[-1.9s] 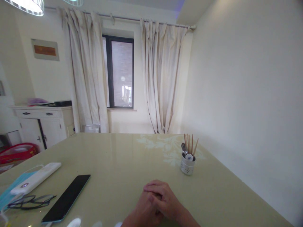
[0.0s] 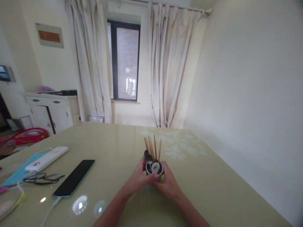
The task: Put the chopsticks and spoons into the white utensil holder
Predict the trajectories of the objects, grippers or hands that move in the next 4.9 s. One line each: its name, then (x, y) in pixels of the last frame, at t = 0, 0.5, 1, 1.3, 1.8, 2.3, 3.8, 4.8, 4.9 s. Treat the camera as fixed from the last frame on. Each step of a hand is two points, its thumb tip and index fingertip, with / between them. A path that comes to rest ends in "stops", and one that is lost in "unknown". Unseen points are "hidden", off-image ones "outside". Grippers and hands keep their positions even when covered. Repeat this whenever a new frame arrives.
white utensil holder: (154, 174) (151, 185) stops
bunch of wooden chopsticks: (153, 151) (153, 155) (154, 155) (154, 155) (154, 155) (153, 155) (126, 129) (119, 171) (118, 172)
white ceramic soup spoon: (155, 168) (152, 174) (155, 174) stops
left hand: (157, 174)/(153, 158) (149, 182)/(155, 162) (150, 162)/(151, 161) (150, 162)/(152, 162) (151, 162)/(151, 161) (150, 144)/(153, 145) (123, 113)/(122, 112) (127, 151)/(122, 155) (125, 156)/(121, 155)
right hand: (149, 180)/(153, 166) (162, 167)/(156, 166) (158, 166)/(157, 170) (159, 166)/(157, 171) (159, 165)/(158, 171) (159, 164)/(156, 169) (158, 164)/(151, 164) stops

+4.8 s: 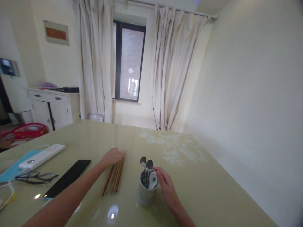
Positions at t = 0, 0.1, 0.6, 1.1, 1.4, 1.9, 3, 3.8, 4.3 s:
white utensil holder: (147, 193) (147, 193) (147, 193) (147, 193) (147, 190) (147, 189) (135, 174) stops
bunch of wooden chopsticks: (115, 174) (114, 175) (119, 168) stops
metal spoon: (143, 163) (143, 163) (143, 163) (143, 163) (143, 163) (142, 162) (111, 166) (107, 174) (107, 174)
metal spoon: (149, 167) (149, 167) (149, 167) (149, 167) (149, 167) (149, 167) (149, 167) (125, 149) (108, 165)
left hand: (125, 153)/(120, 156) (122, 159)/(119, 156) (122, 201)/(128, 173) (122, 193)/(127, 175) (126, 184)/(130, 168) (144, 158)/(143, 160) (118, 156)/(113, 158) (123, 139)/(123, 139) (119, 154)/(113, 156)
right hand: (157, 171)/(150, 170) (157, 170)/(150, 170) (158, 171)/(151, 170) (158, 176)/(150, 168) (145, 196)/(148, 167) (144, 194)/(147, 168) (132, 178)/(137, 160) (133, 181)/(138, 160) (133, 180)/(138, 160)

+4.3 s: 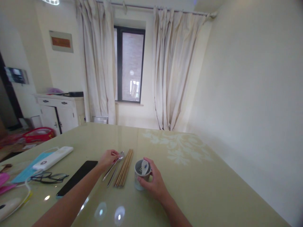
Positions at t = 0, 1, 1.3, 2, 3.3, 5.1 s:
white utensil holder: (142, 175) (141, 173) (141, 172) (141, 171) (135, 156) (133, 159)
white ceramic soup spoon: (145, 166) (109, 150) (115, 158) stops
left hand: (125, 154)/(119, 156) (117, 141)/(114, 143) (122, 151)/(119, 153) (118, 154)/(118, 156) (138, 156)/(135, 145) (146, 172)/(153, 190)
right hand: (139, 179)/(143, 159) (137, 177)/(144, 160) (137, 177)/(143, 161) (137, 177)/(143, 163) (144, 171)/(146, 161) (129, 196)/(138, 215)

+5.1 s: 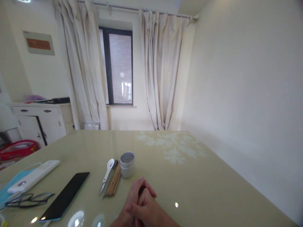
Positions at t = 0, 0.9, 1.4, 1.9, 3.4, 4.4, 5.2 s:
white utensil holder: (127, 165) (127, 165) (127, 165) hidden (156, 191) (161, 195) (161, 197)
wooden chopstick: hidden hidden hidden hidden (142, 159) (159, 173) (159, 172)
left hand: (141, 177)/(151, 195) (152, 182)/(155, 184) (141, 173)/(143, 170) unknown
right hand: (125, 206)/(136, 225) (135, 188)/(131, 178) (144, 174)/(144, 170) (146, 171)/(150, 164) (163, 170)/(157, 161) (156, 167)/(155, 167) (165, 159)/(158, 166)

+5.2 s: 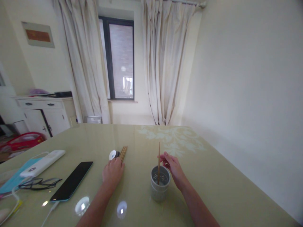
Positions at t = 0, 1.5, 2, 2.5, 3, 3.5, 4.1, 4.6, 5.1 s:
wooden chopstick: hidden (165, 158) (164, 159) (163, 160) (161, 161) stops
wooden chopstick: hidden hidden hidden (127, 156) (132, 152) (146, 156) (179, 152) (161, 162) (160, 162)
left hand: (122, 163)/(121, 166) (120, 162)/(119, 162) (120, 162)/(119, 165) (125, 159)/(123, 162) (130, 156)/(131, 155) (143, 167)/(145, 158) (153, 172)/(156, 163) (154, 173)/(158, 162) (155, 174)/(159, 163)
right hand: (164, 152)/(158, 158) (163, 156)/(161, 158) (163, 155)/(163, 159) (163, 155)/(161, 159) (161, 156)/(159, 158) (161, 157)/(160, 158) (183, 149)/(178, 149) (160, 160)/(158, 164) (158, 162)/(160, 166)

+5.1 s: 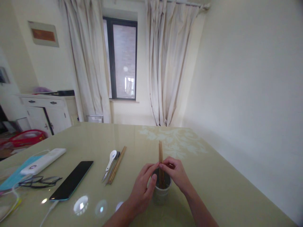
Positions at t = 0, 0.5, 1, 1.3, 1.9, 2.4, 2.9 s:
wooden chopstick: hidden hidden (132, 157) (165, 166) (171, 158) (164, 164) (164, 163)
wooden chopstick: hidden hidden hidden hidden hidden (125, 161) (128, 147)
left hand: (156, 176)/(160, 165) (120, 160)/(121, 161) (129, 160)/(131, 160) (150, 173)/(156, 166) (118, 162)/(119, 162) (121, 163)/(121, 165) (126, 151)/(127, 151)
right hand: (159, 164)/(161, 168) (162, 160)/(161, 167) (174, 154)/(168, 155) (164, 170)/(160, 165) (173, 153)/(169, 151) (162, 160)/(162, 164) (166, 157)/(164, 163)

